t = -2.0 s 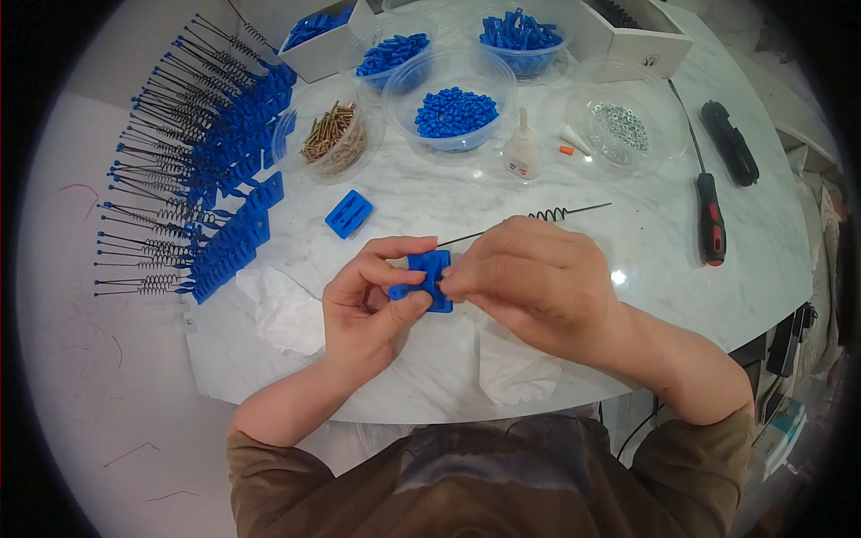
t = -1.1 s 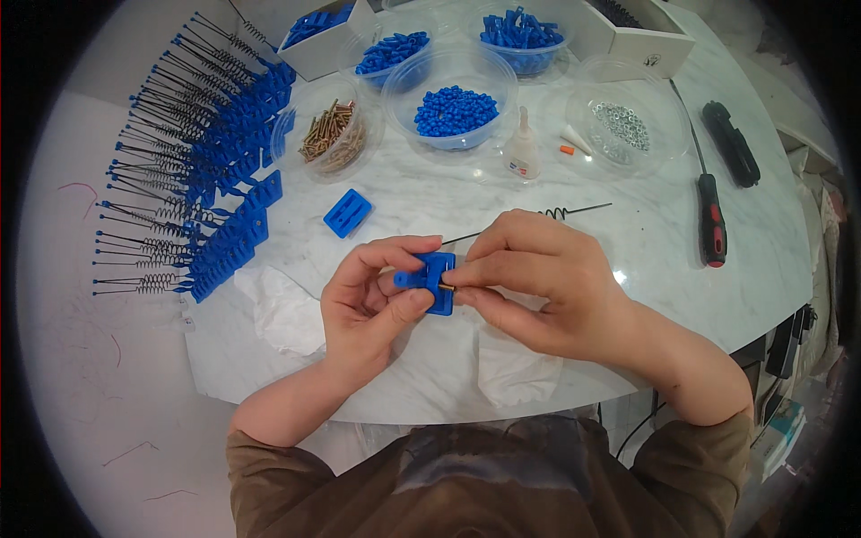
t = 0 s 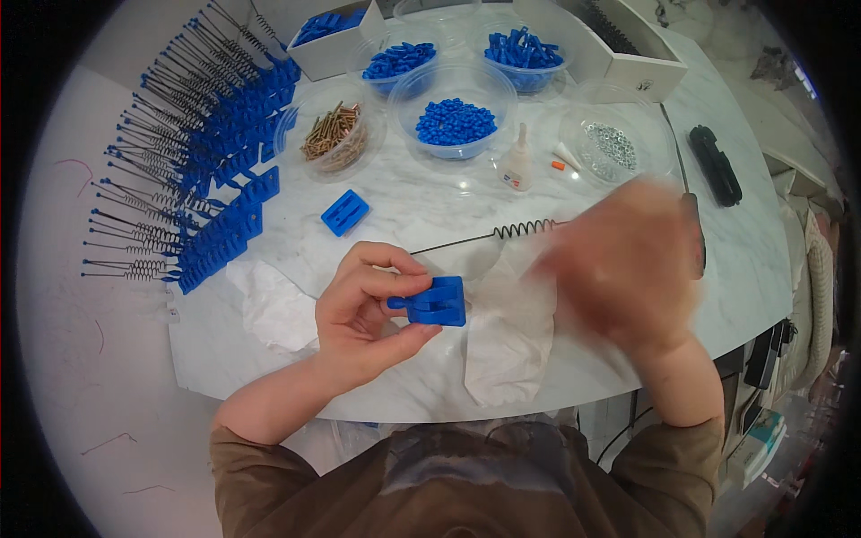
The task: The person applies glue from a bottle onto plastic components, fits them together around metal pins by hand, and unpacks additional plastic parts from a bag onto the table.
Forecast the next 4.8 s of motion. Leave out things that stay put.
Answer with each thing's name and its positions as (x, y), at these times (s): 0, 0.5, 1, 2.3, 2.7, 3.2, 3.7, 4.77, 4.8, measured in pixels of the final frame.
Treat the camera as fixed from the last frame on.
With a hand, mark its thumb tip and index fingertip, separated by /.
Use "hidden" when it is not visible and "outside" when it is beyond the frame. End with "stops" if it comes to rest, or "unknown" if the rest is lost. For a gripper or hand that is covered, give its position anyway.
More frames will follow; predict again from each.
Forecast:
blue plastic slotted base: (439, 301) (451, 312) (453, 301) (428, 275) (416, 276) (412, 261) (410, 239) (400, 228) (400, 228)
blue plastic connector peg: (401, 303) (413, 317) (411, 309) (388, 286) (378, 296) (379, 289) hidden hidden hidden
brass screw: hidden (454, 310) (454, 303) (421, 266) (403, 267) (402, 262) (402, 257) hidden hidden
small silver nut: hidden hidden hidden (484, 208) (465, 239) hidden hidden hidden hidden
left hand: (434, 331)/(428, 284) (440, 333)/(413, 304) (439, 322)/(418, 293) (425, 307)/(377, 262) (420, 309)/(369, 261) (424, 300)/(384, 264) (399, 267)/(394, 228) (347, 219)/(414, 225) (349, 220)/(414, 224)
right hand: (568, 253)/(554, 234) (624, 148)/(623, 130) (622, 153)/(623, 144) (501, 210)/(497, 198) (486, 230)/(482, 216) (472, 269)/(459, 263) (453, 302)/(447, 293) stops

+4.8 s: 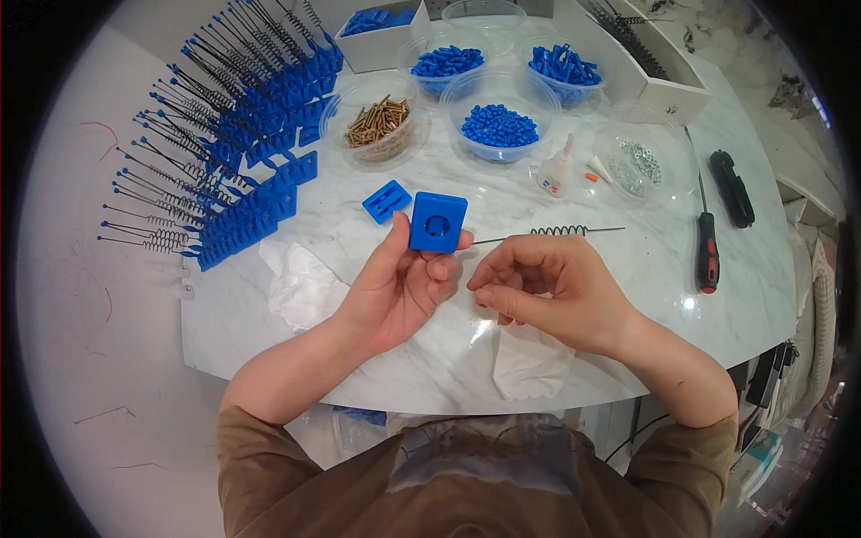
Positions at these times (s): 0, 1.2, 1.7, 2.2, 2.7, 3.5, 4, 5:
blue plastic slotted base: (437, 222) (461, 258) (467, 254) (473, 254) (473, 244) (458, 222) (459, 218) (478, 269)
blue plastic connector peg: hidden (416, 268) (427, 266) (442, 273) (446, 260) hidden hidden hidden
brass screw: hidden (449, 247) (468, 264) (486, 281) (504, 297) stops
left hand: (387, 210)/(450, 219) (452, 291)/(438, 247) (455, 283)/(454, 244) (448, 287)/(443, 244) (448, 269)/(452, 247) (420, 227)/(429, 212) (451, 242)/(452, 190) (469, 303)/(461, 247)
right hand: (486, 299)/(480, 291) (502, 273)/(489, 260) (502, 261)/(491, 253) (501, 257)/(492, 254) (507, 252)/(498, 246) (493, 431)/(494, 416) (510, 315)/(502, 299) (511, 281)/(488, 256)

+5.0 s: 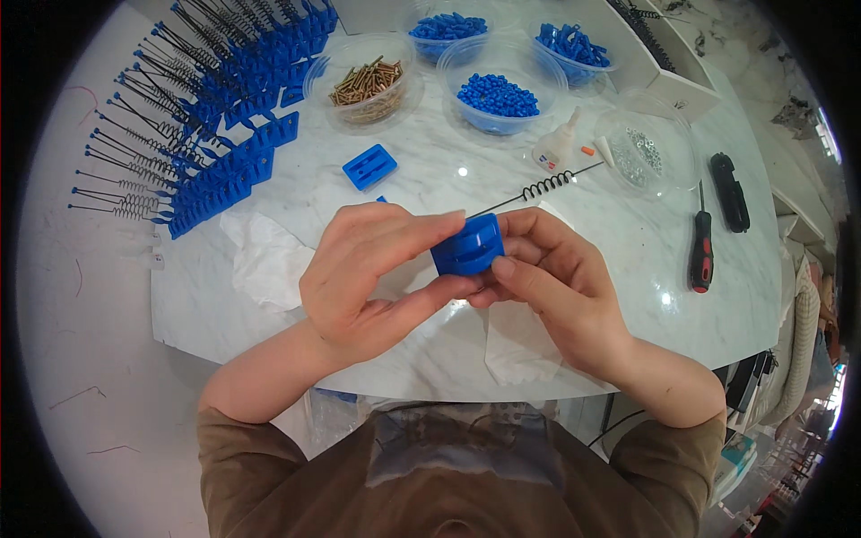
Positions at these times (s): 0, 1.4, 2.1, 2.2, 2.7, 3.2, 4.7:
blue plastic slotted base: (468, 246) (405, 217) (447, 237) (447, 239) (445, 235) hidden (448, 262)
black coiled wire with blue tip: (548, 186) (572, 194) (604, 200) (593, 205) (592, 203) (604, 200) (602, 228)
left hand: (455, 283)/(452, 220) (427, 263)/(383, 170) (454, 289)/(450, 201) stops
right hand: (504, 262)/(479, 232) (579, 211)/(567, 180) (613, 205)/(621, 165) (607, 209)/(616, 168) (608, 209)/(619, 167) (611, 212)/(625, 168) (621, 237)/(632, 190)

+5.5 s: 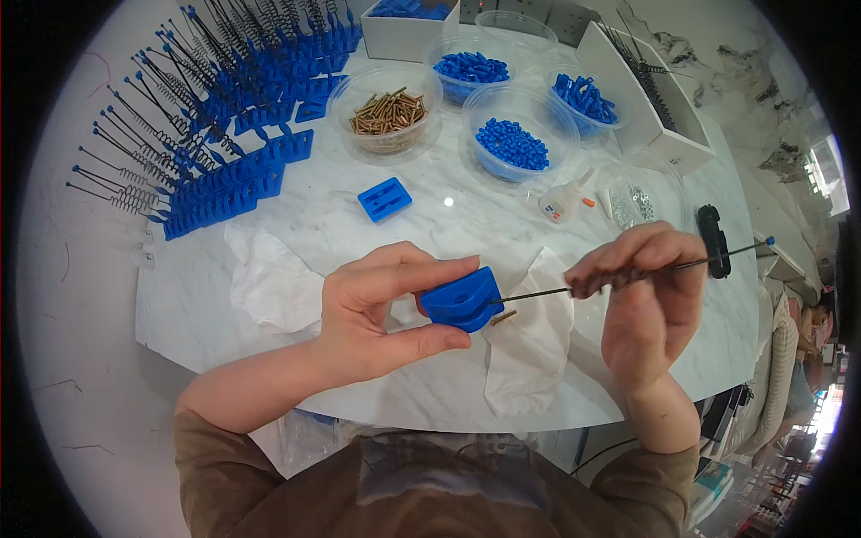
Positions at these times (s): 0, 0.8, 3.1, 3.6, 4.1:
blue plastic slotted base: (463, 300) (464, 265) (537, 321) (545, 290) (550, 297)
black coiled wire with blue tip: (619, 280) (547, 300) (495, 263) stops
left hand: (463, 349)/(471, 265) (442, 294)/(451, 235) unknown
right hand: (635, 283)/(644, 251) (538, 297)/(519, 270) (515, 297)/(504, 260) (543, 257)/(515, 231) (534, 270)/(509, 239)

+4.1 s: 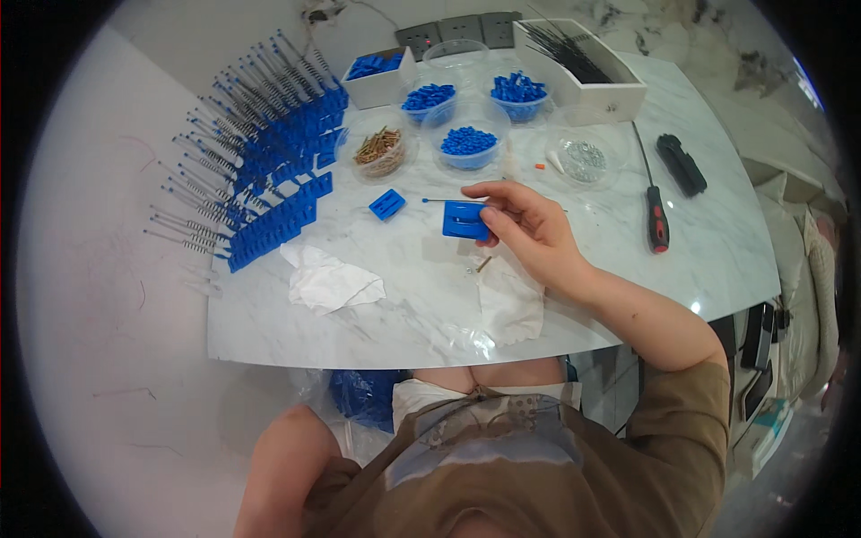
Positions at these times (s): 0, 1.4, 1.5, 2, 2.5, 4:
blue plastic slotted base: (465, 221) hidden hidden (240, 298) stops
large clear plastic bag of blue plates: hidden (270, 451) (270, 451) (270, 451) (270, 451) (390, 482)
left hand: outside (243, 467)/(249, 470) (235, 481)/(241, 483) (183, 533)/outside (278, 499)/(286, 491) (444, 463)/(430, 457)
right hand: (481, 220)/(461, 206) (264, 306)/(250, 305) (255, 302)/(244, 301) (243, 287)/(244, 275) (243, 511)/(257, 503) (409, 382)/(426, 413)

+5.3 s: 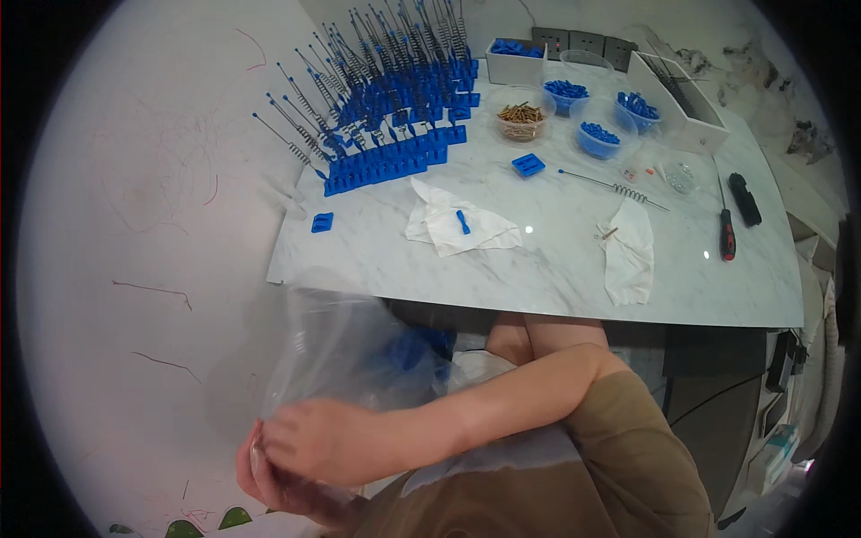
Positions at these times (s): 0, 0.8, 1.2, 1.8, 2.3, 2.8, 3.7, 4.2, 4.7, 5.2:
large clear plastic bag of blue plates: (343, 363) (542, 359) (600, 367) (582, 385) (590, 380) (560, 382) (502, 190) (479, 182) (484, 176) (489, 157)
handful of blue plastic plates: hidden hidden hidden hidden hidden hidden (560, 138) (594, 83) (587, 61) (583, 75)
left hand: (267, 461)/(237, 438) (761, 453)/(768, 432) (584, 423)/(617, 400) (524, 367)/(521, 337) (511, 341)/(516, 324) (436, 393)/(454, 346) (368, 287)/(410, 262) (344, 294)/(378, 266) (343, 298)/(377, 272) (340, 284)/(385, 255)
right hand: (302, 464)/(287, 453) (480, 365)/(472, 328) (549, 392)/(567, 333) (529, 392)/(527, 327) (539, 363)/(541, 323) (491, 405)/(462, 374) (555, 153)/(535, 118) (586, 78)/(587, 68) (590, 65)/(580, 47) (585, 78)/(578, 65)

